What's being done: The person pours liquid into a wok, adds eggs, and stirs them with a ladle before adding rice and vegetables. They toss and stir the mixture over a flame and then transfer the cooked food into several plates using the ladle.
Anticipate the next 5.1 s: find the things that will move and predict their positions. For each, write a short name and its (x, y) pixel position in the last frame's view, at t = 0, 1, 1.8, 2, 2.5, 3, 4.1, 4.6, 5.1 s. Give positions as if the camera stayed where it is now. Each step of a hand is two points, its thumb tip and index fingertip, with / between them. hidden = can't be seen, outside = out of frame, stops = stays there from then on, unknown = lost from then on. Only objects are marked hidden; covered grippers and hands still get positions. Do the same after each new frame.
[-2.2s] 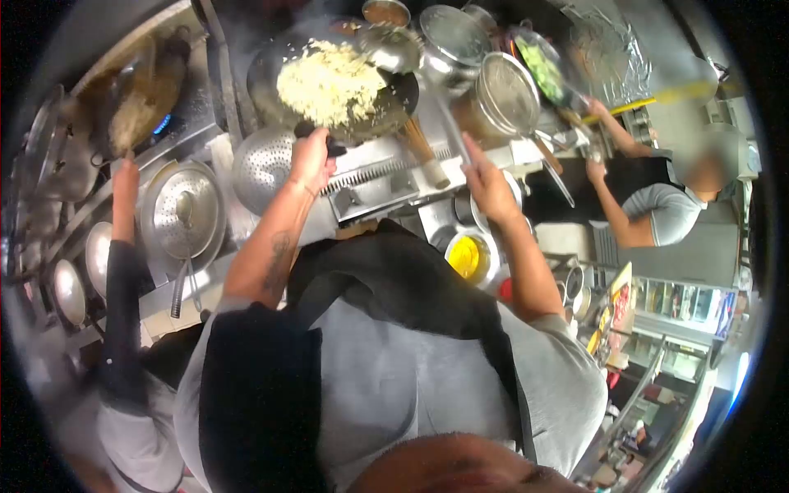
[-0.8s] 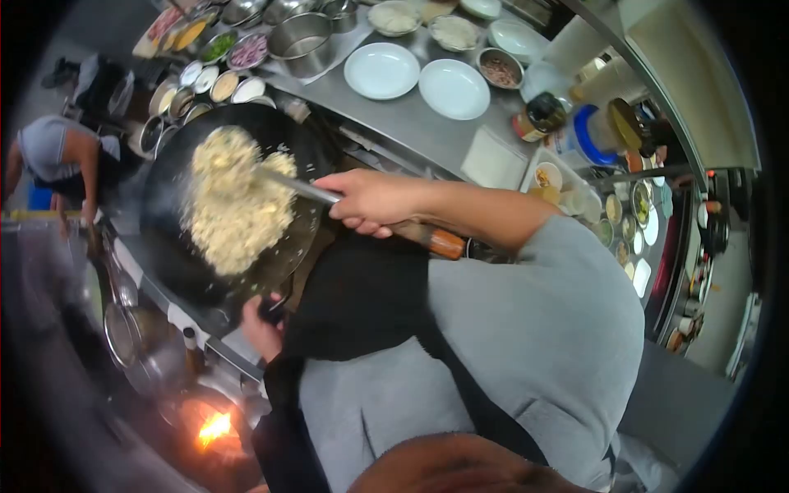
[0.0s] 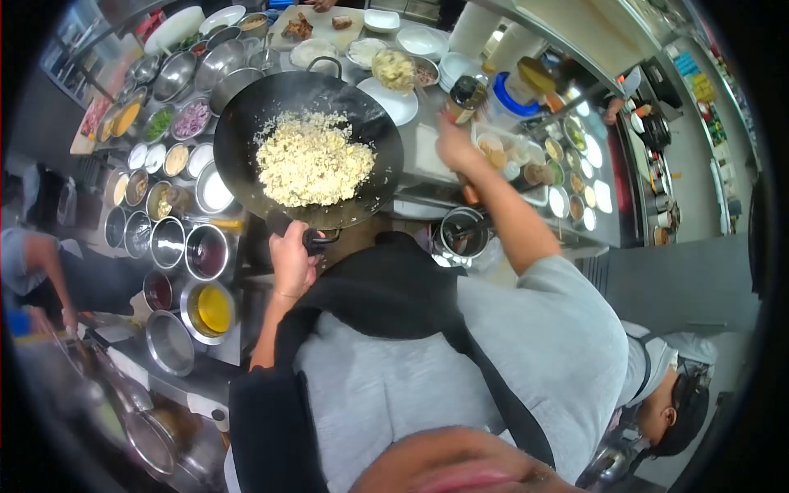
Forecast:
black wok: (309, 149) (302, 142) (269, 208) (261, 191) (274, 186) (298, 142) (306, 178) (305, 179) (269, 199)
long metal ladle with wooden handle: (435, 113) (443, 181) (385, 208) (391, 160) (373, 126) (378, 143) (375, 226) (438, 146) (441, 127)
left hand: (302, 221)/(311, 232) (306, 219)/(306, 219) (280, 262)/(290, 270) (281, 245)/(289, 253) (288, 250)/(301, 257) (283, 198)/(297, 202) (302, 237)/(310, 247) (299, 246)/(310, 254) (264, 280)/(275, 280)
right hand: (442, 137)/(442, 113) (442, 225)/(452, 194) (414, 217)/(399, 203) (415, 158)/(403, 161) (385, 141)/(377, 124) (397, 196)/(397, 153) (396, 248)/(385, 227) (446, 172)/(436, 147) (442, 142)/(449, 119)

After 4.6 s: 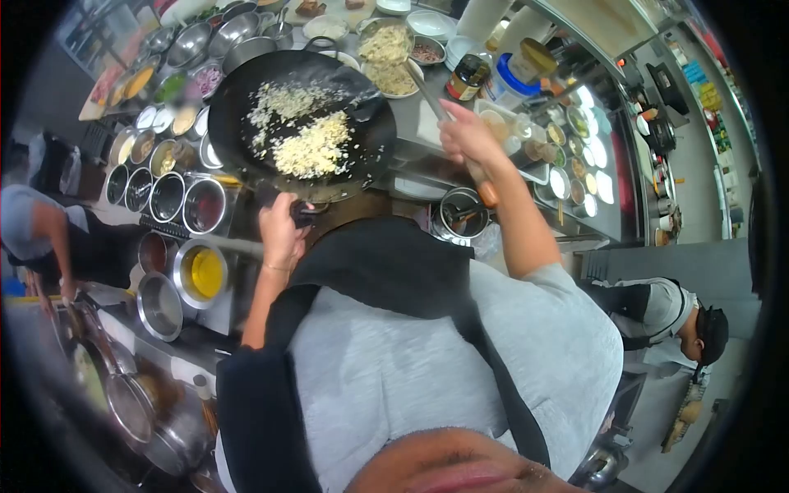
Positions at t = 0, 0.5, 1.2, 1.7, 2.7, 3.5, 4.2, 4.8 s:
black wok: (302, 126) (265, 143) (258, 136) (254, 135) (240, 76) (227, 58) (217, 51) (212, 47)
long metal ladle with wooden handle: (434, 104) (440, 99) (397, 86) (369, 80) (311, 103) (337, 46) (323, 62) (338, 72)
left hand: (289, 192)/(299, 201) (250, 222)/(262, 223) (249, 212)/(259, 214) (251, 199)/(264, 199) (231, 129)/(242, 135) (218, 104)/(224, 106) (216, 85)/(222, 87) (200, 65)/(204, 71)
right hand: (440, 127)/(433, 106) (441, 114)/(449, 93) (404, 105)/(402, 79) (384, 107)/(377, 68) (341, 132)/(327, 103) (354, 69)/(342, 41) (332, 85)/(327, 57) (373, 98)/(355, 73)

